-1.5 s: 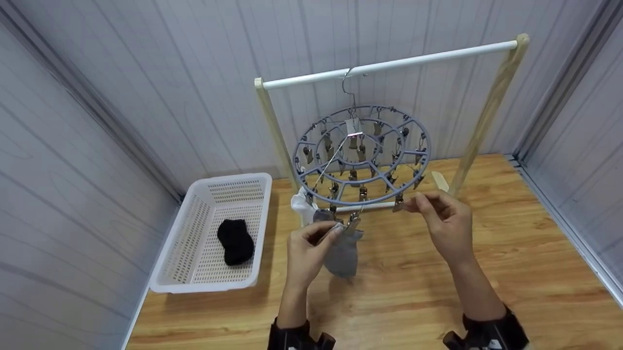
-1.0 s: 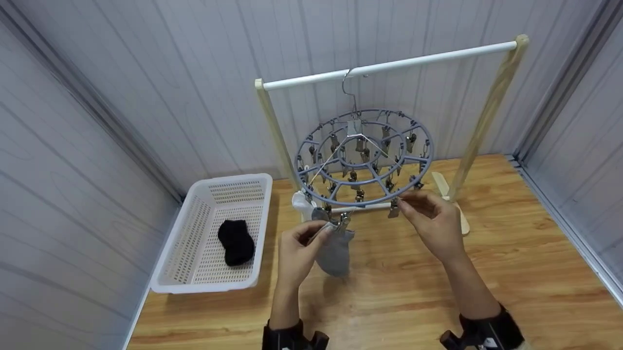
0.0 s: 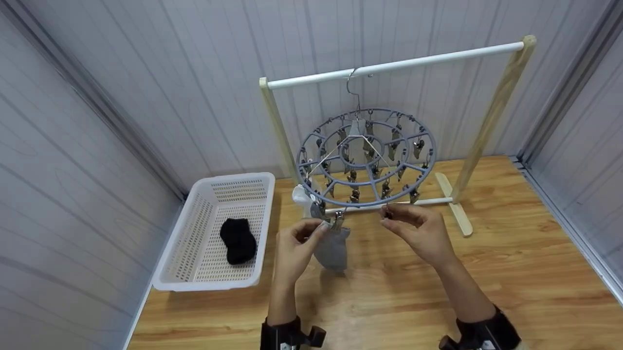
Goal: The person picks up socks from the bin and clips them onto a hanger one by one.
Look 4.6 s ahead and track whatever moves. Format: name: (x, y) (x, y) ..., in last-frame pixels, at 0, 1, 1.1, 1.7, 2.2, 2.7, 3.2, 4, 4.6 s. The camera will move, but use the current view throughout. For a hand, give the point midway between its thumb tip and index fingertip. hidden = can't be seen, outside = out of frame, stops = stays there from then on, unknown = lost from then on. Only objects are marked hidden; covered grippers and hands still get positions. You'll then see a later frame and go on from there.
gray sock: (333, 248) (335, 248) (336, 248) (345, 241) (349, 240) stops
left hand: (324, 223) (323, 223) (322, 223) (324, 225) (325, 227) (315, 222) (298, 219) (248, 206) (235, 214)

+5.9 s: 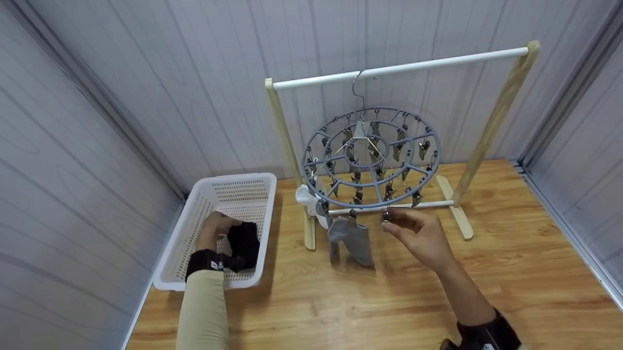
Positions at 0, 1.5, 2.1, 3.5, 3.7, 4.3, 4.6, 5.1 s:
black sock: (244, 243) (242, 246) (248, 248) (324, 256) (332, 247) (357, 247) (360, 249) (363, 250)
left hand: (235, 221) (228, 220) (239, 228) (306, 231) (319, 232) (346, 228) (352, 228) (356, 230)

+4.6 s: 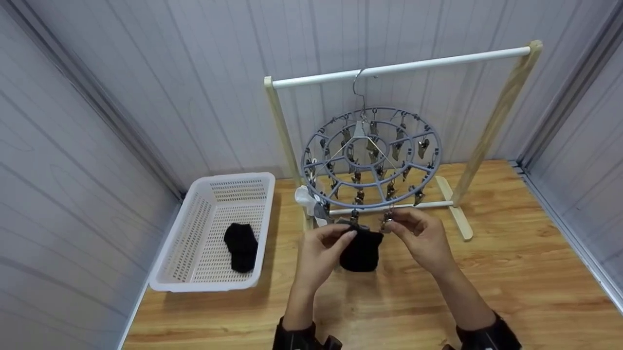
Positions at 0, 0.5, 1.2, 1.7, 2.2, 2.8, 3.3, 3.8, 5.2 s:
black sock: (361, 251) (363, 251) (367, 250) (373, 253) (373, 254) (372, 254) (369, 252) (362, 249) (343, 249)
left hand: (351, 229) (355, 231) (359, 232) (366, 233) (367, 235) (365, 234) (362, 232) (354, 230) (330, 230)

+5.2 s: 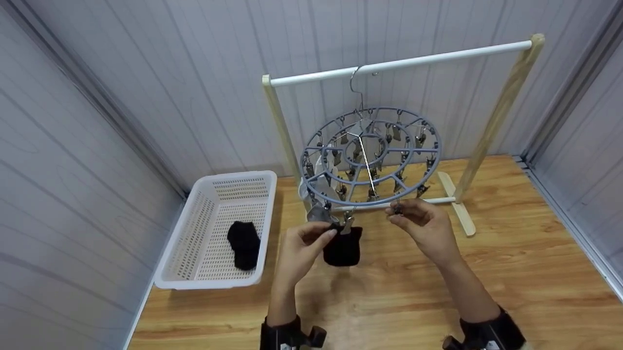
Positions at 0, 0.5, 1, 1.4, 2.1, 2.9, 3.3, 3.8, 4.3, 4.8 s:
left hand: (332, 228) (329, 226) (309, 217) (296, 215) (258, 208) (240, 211) (238, 219) (236, 226) (233, 231) (237, 227)
right hand: (388, 211) (387, 215) (383, 220) stops

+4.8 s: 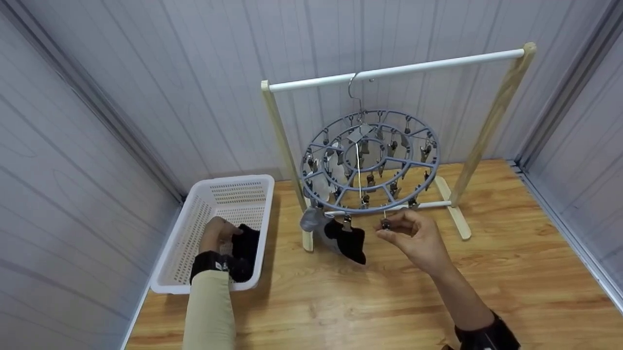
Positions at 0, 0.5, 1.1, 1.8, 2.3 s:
black sock: (245, 249) (242, 241) (242, 235) (253, 217) hidden
left hand: (235, 231) (231, 218) (235, 208) (248, 195) unknown

